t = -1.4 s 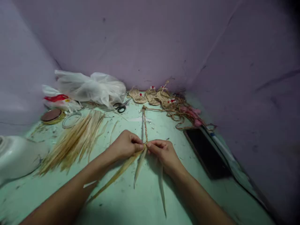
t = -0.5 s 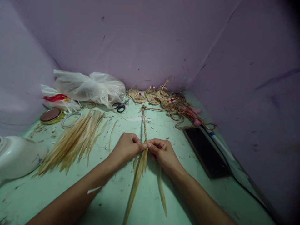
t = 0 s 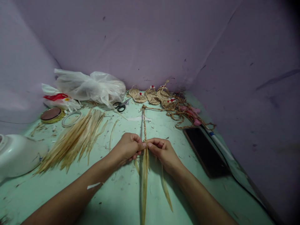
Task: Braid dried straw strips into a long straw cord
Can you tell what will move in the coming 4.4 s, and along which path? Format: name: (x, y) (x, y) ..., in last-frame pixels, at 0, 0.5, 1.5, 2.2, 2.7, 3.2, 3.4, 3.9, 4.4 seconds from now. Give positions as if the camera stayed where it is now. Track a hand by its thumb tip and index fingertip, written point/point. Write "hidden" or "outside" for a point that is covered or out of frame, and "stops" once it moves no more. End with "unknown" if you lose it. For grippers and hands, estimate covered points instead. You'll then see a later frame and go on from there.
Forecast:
braided straw cord: (145, 139) (144, 139) (144, 139) (142, 139) (142, 138) (142, 138) (142, 138) (144, 141) (141, 147)
left hand: (147, 145)/(143, 147) (144, 147)/(142, 151) (143, 151)/(144, 152) (139, 150)/(142, 154) (140, 157)/(141, 156) (143, 150)/(140, 153) (142, 146)/(143, 149) (141, 153)/(142, 155) (140, 158)/(140, 160)
right hand: (145, 144)/(143, 146) (146, 146)/(142, 148) (144, 161)/(144, 167) (139, 146)/(143, 150) (142, 148)/(143, 149) (142, 154)/(144, 149) (141, 152)/(143, 149) (148, 152)/(147, 155) (141, 167)/(139, 171)

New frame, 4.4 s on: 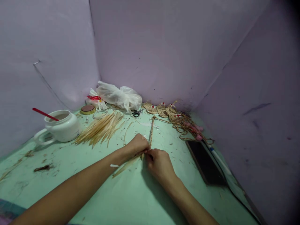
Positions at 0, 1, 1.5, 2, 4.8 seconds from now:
braided straw cord: (150, 141) (147, 139) (148, 140) (147, 140) (147, 136)
left hand: (148, 149)/(148, 151) (143, 151)/(142, 151) (144, 145)/(144, 146) (146, 148)/(144, 150) (147, 149)/(147, 148)
right hand: (148, 156)/(145, 160) (147, 147)/(148, 148) (146, 149)/(147, 149) (147, 148)/(147, 149) (133, 107)/(135, 110)

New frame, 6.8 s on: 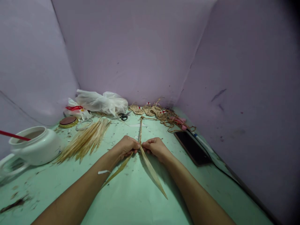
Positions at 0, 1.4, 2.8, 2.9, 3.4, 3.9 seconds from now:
dried straw strip: (153, 171) (143, 169) hidden hidden hidden hidden
right hand: (143, 144)/(143, 149) (140, 146)/(140, 148) (142, 148)/(142, 147) (142, 148)/(142, 147) (142, 150)/(142, 151) (142, 156)/(141, 156)

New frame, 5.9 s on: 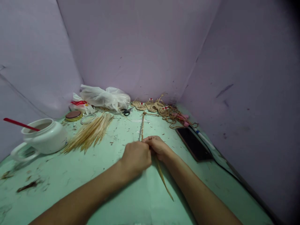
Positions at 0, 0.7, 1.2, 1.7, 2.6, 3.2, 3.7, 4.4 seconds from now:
right hand: (144, 145)/(144, 145) (143, 145)/(143, 146) (148, 149)/(147, 151) (146, 154)/(145, 157) (143, 147)/(145, 145) (142, 147)/(143, 144) (143, 149)/(143, 149) (144, 144)/(145, 148)

